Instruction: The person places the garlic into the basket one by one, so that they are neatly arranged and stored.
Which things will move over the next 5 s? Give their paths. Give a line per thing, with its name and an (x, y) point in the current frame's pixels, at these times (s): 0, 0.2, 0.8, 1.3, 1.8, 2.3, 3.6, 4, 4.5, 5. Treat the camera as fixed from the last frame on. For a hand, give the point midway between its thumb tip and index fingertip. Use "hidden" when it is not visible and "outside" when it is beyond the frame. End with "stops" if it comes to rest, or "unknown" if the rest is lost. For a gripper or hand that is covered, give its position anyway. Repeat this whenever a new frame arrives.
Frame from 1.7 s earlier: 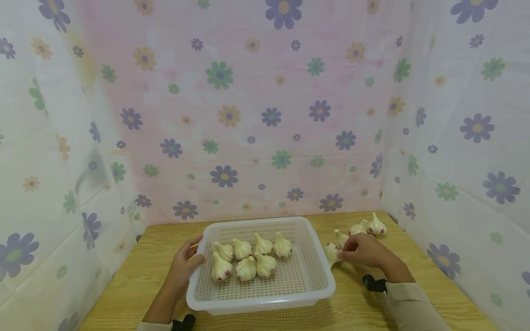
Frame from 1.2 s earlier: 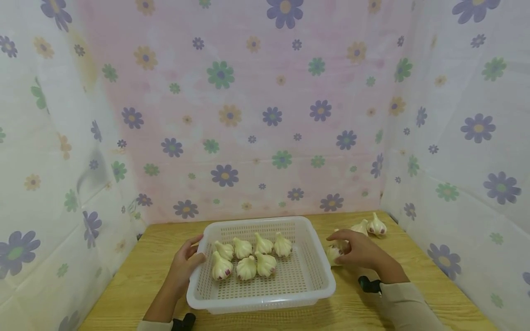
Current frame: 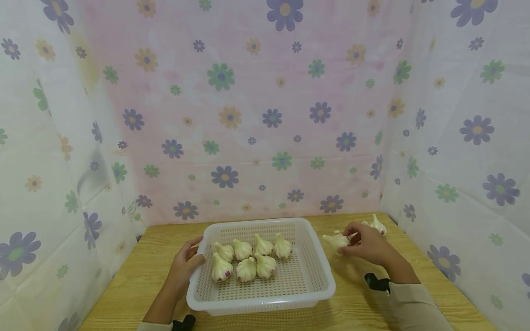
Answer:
white garlic bulb: (338, 242) (339, 239) (337, 233) (333, 231) (326, 233) (316, 235) (291, 249) (288, 258) (288, 263) (287, 266)
right hand: (347, 245) (347, 240) (341, 231) (339, 229) (334, 231) (325, 233) (293, 242) (294, 252) (290, 255) (290, 259)

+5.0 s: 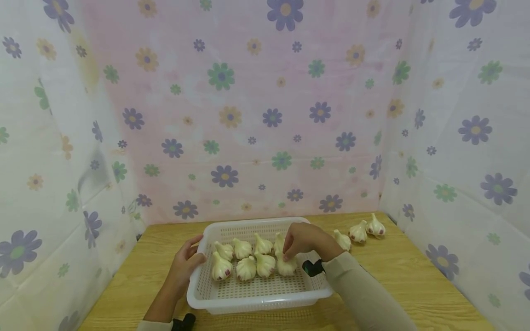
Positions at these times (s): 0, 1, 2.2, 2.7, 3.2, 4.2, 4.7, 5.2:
right hand: (290, 258) (295, 261) (313, 228) (330, 222) (340, 227) (342, 236) stops

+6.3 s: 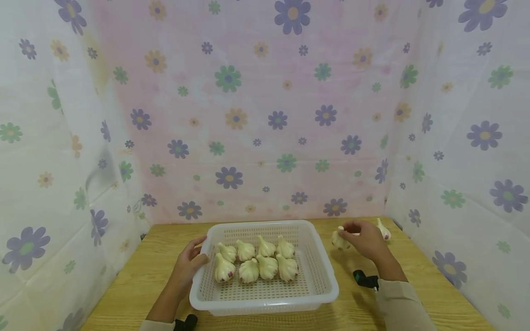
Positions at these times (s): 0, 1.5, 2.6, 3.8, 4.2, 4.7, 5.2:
white garlic bulb: (341, 239) (306, 225) (265, 244) (226, 278) (224, 288) (224, 290) (222, 293)
right hand: (346, 231) (309, 216) (267, 233) (228, 267) (225, 278) (226, 282) (224, 288)

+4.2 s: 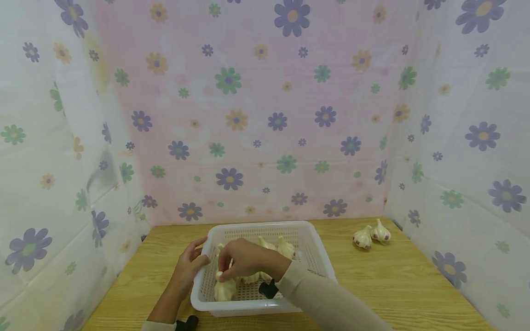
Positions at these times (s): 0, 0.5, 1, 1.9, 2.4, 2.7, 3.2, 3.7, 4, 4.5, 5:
right hand: (226, 279) (227, 283) (225, 288) (228, 298) (231, 286) (241, 272) (266, 246) (299, 228) (318, 223) (342, 222) (365, 222)

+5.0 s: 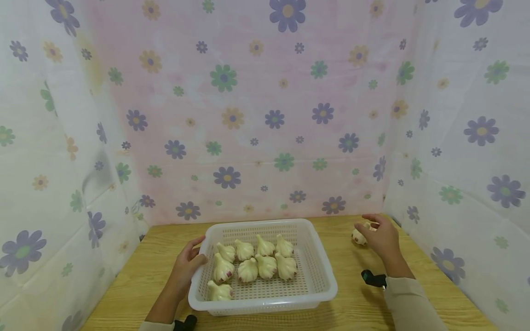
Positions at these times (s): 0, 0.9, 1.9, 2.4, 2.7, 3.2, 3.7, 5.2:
white garlic bulb: (360, 235) (361, 233) (360, 235) (353, 236) (350, 237) (351, 235) (350, 226) (323, 215)
right hand: (364, 219) (370, 230) (369, 236) (361, 235) (358, 235) (358, 233) (357, 225) (332, 212)

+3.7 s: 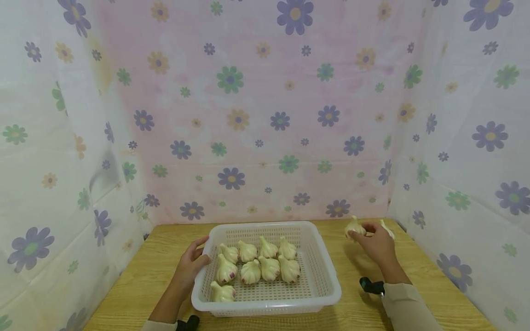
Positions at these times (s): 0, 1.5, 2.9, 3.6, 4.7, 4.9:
white garlic bulb: (355, 230) (329, 217) (281, 242) (263, 269) (251, 288) (251, 288)
right hand: (361, 229) (337, 216) (287, 243) (270, 272) (256, 288) (255, 289)

